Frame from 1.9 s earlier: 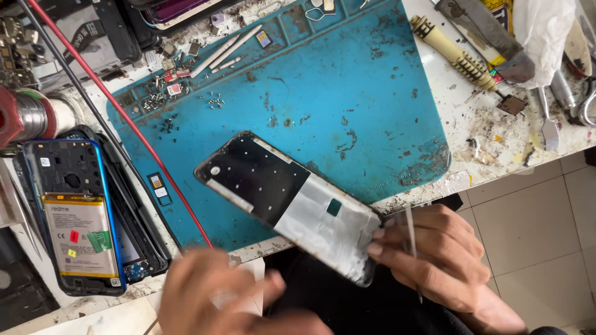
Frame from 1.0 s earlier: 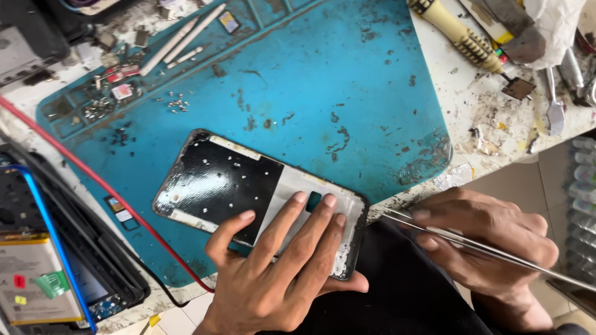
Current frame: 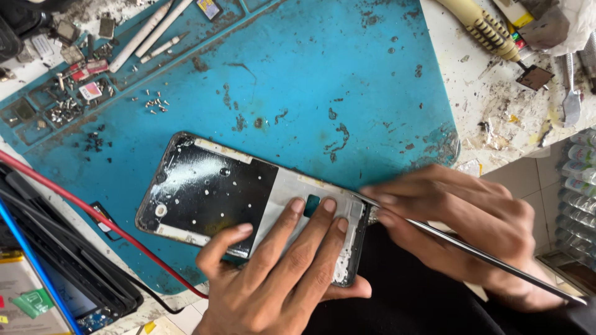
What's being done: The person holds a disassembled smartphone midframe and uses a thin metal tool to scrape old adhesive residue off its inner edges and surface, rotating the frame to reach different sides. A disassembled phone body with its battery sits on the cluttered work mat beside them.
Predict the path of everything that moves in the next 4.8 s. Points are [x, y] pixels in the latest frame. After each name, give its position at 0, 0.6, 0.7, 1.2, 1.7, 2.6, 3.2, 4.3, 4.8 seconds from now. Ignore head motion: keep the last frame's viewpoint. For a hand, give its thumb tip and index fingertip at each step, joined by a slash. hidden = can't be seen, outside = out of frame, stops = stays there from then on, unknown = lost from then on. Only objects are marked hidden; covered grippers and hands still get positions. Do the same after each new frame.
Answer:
black and silver phone midframe: [254, 209] [262, 206] [264, 205] [270, 201] [273, 194] [264, 200] stops
long metal tweezers: [470, 248] [441, 236] [451, 240] [420, 215] [295, 162] [473, 234] [470, 235] [442, 236] [440, 229]
left hand: [369, 280]/[335, 223] [371, 279]/[322, 209] [373, 281]/[324, 210] [376, 277]/[324, 206] [374, 274]/[328, 205] [377, 277]/[328, 209] stops
right hand: [388, 223]/[397, 211] [358, 208]/[370, 199] [360, 206]/[372, 197] [355, 191]/[358, 179] [229, 155]/[236, 137] [400, 212]/[412, 209] [397, 212]/[409, 207] [355, 203]/[366, 201] [376, 202]/[385, 197]

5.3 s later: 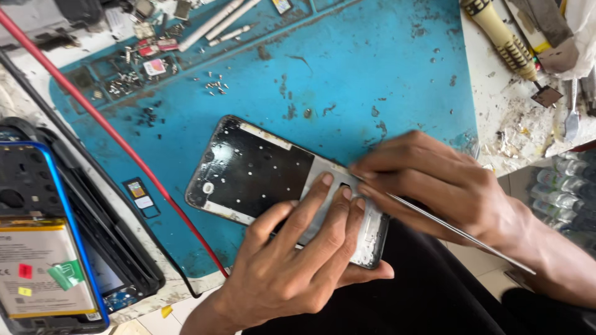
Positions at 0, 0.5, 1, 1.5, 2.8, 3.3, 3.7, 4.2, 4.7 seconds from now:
black and silver phone midframe: [290, 192] [293, 190] [297, 187] [298, 185] [309, 180] [303, 184] stops
long metal tweezers: [442, 222] [442, 220] [442, 213] [416, 195] [349, 146] [486, 224] [341, 147] [479, 222] [360, 154]
left hand: [393, 265]/[349, 203] [394, 265]/[352, 202] [392, 265]/[353, 203] [388, 260]/[356, 200] [393, 263]/[360, 194] [393, 264]/[355, 201] stops
right hand: [361, 195]/[370, 185] [376, 194]/[383, 187] [364, 182]/[372, 171] [328, 170]/[340, 160] [283, 137]/[294, 125] [400, 194]/[413, 188] [274, 140]/[283, 126] [388, 193]/[402, 186] [288, 146]/[295, 129]

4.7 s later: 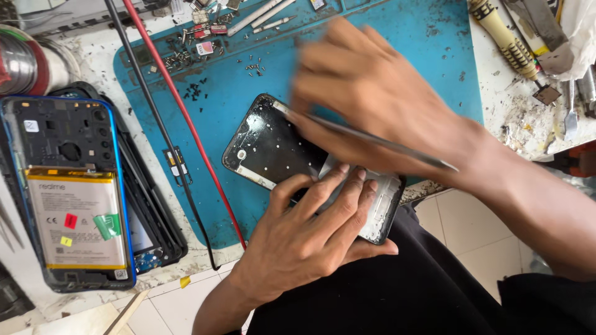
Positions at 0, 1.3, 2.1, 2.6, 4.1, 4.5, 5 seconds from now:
black and silver phone midframe: [315, 169] [314, 171] [306, 176] [308, 209] [303, 210] [304, 210] [313, 208]
long metal tweezers: [374, 139] [466, 190] [504, 210] [511, 266] [479, 278] [480, 282] [464, 268]
left hand: [396, 244]/[366, 183] [396, 243]/[364, 186] [395, 252]/[361, 192] [386, 296]/[368, 231] [385, 295]/[362, 232] [383, 300]/[362, 233] [392, 290]/[358, 217]
right hand: [309, 129]/[316, 113] [381, 171]/[385, 156] [428, 197]/[432, 182] [461, 236]/[460, 223] [422, 244]/[446, 253] [425, 248]/[452, 258] [412, 237]/[441, 244]

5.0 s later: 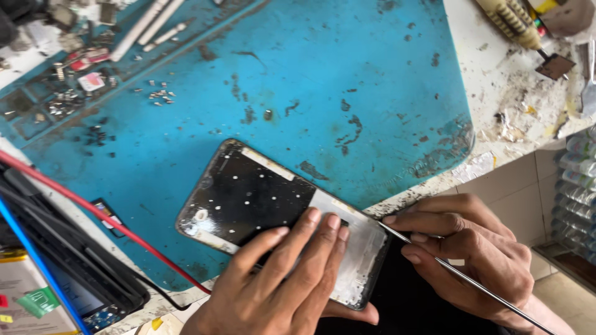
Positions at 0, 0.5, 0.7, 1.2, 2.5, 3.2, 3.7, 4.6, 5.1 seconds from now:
black and silver phone midframe: [286, 224] [302, 219] [307, 217] [309, 216] [296, 217] [293, 220] [302, 216] [302, 211] [298, 211]
long metal tweezers: [461, 275] [419, 234] [380, 195] [479, 259] [500, 274] [501, 288] [445, 231] [359, 169] [346, 147]
right hand: [402, 240]/[433, 250] [354, 197]/[371, 199] [306, 164]/[326, 165] [404, 226]/[416, 221] [423, 244]/[440, 251] [424, 256]/[439, 254] [362, 200]/[379, 200] [271, 155]/[293, 151] [261, 154]/[284, 147]

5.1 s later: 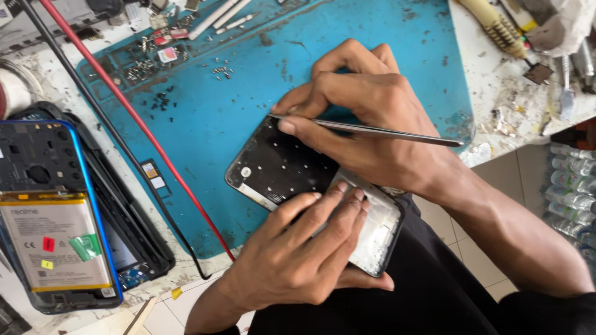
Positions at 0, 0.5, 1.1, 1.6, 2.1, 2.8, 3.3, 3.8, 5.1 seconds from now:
black and silver phone midframe: [315, 195] [363, 268] [377, 239] [371, 284] [293, 233] [269, 224] [308, 237] [271, 228] [313, 251]
long metal tweezers: [368, 130] [449, 224] [472, 245] [494, 266] [478, 189] [466, 165] [477, 192] [480, 189] [450, 224]
left hand: [386, 279]/[351, 204] [392, 333]/[402, 320] [440, 287]/[359, 264] [374, 320]/[303, 282] [378, 269]/[285, 200] [349, 255]/[294, 179] [375, 265]/[301, 221] [356, 277]/[312, 188] [374, 282]/[285, 239]
right hand: [292, 133]/[313, 128] [400, 213]/[402, 206] [416, 257]/[424, 237] [493, 247]/[488, 209] [556, 231]/[441, 150] [434, 157]/[438, 144] [413, 183]/[425, 168] [398, 186]/[412, 186] [395, 205]/[403, 186]

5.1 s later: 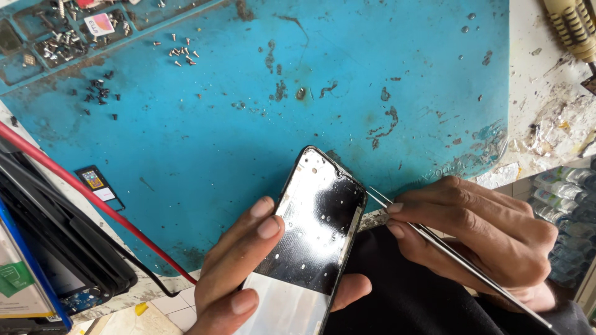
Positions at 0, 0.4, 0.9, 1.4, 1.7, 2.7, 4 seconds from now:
black and silver phone midframe: [293, 274] [284, 263] [259, 253] [247, 252] [248, 250] [245, 255] [279, 326]
long metal tweezers: [452, 253] [449, 254] [447, 250] [439, 240] [441, 241] [432, 236] [479, 252]
left hand: [360, 302]/[260, 274] [352, 304]/[303, 221] [324, 309]/[261, 226] [344, 272]/[294, 191] [336, 277]/[258, 219] [325, 295]/[230, 218] outside/[206, 318]
right hand: [391, 220]/[403, 203] [387, 219]/[395, 198] [377, 213]/[388, 196] [375, 198]/[384, 182] [376, 200]/[386, 185] [370, 194]/[379, 178] [387, 238]/[383, 215]

